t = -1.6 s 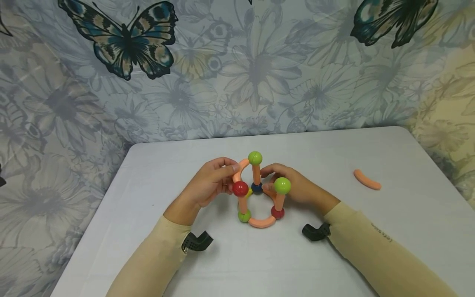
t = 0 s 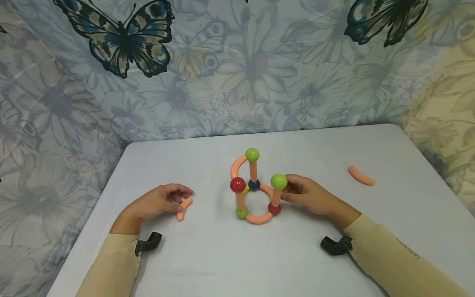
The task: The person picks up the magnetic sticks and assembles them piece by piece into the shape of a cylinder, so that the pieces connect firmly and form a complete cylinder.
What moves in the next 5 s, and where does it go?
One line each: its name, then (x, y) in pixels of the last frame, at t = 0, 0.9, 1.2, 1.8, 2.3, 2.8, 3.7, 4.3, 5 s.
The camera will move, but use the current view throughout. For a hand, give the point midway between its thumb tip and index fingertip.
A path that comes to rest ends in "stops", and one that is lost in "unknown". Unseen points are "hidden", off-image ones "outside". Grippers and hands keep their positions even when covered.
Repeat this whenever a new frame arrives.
curved peach magnetic stick: (183, 207) (205, 205) (225, 222) (251, 227) (264, 210) (266, 202) (257, 193) stops
left hand: (194, 202) (213, 204) (235, 222) (261, 228) (270, 208) (275, 203) (265, 194) (265, 193) (257, 197)
right hand: (286, 193) (286, 194) (285, 196) (285, 196) (284, 196) (285, 198) (284, 203) stops

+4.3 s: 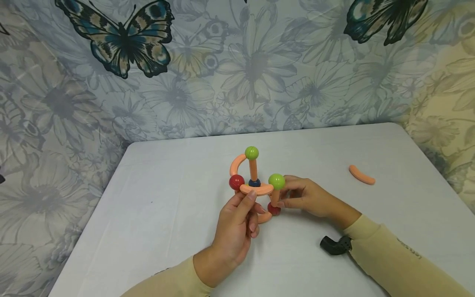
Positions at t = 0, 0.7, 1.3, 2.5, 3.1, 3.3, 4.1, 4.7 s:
curved peach magnetic stick: (361, 176) (361, 176) (361, 176) (359, 175) (355, 165) (345, 165) (297, 164) (273, 162)
left hand: (264, 192) (257, 196) (220, 181) (242, 158) (252, 150) (253, 151) (256, 155) (257, 157)
right hand: (283, 203) (283, 202) (304, 182) (359, 165) (360, 158) (352, 158) (302, 160) (278, 158)

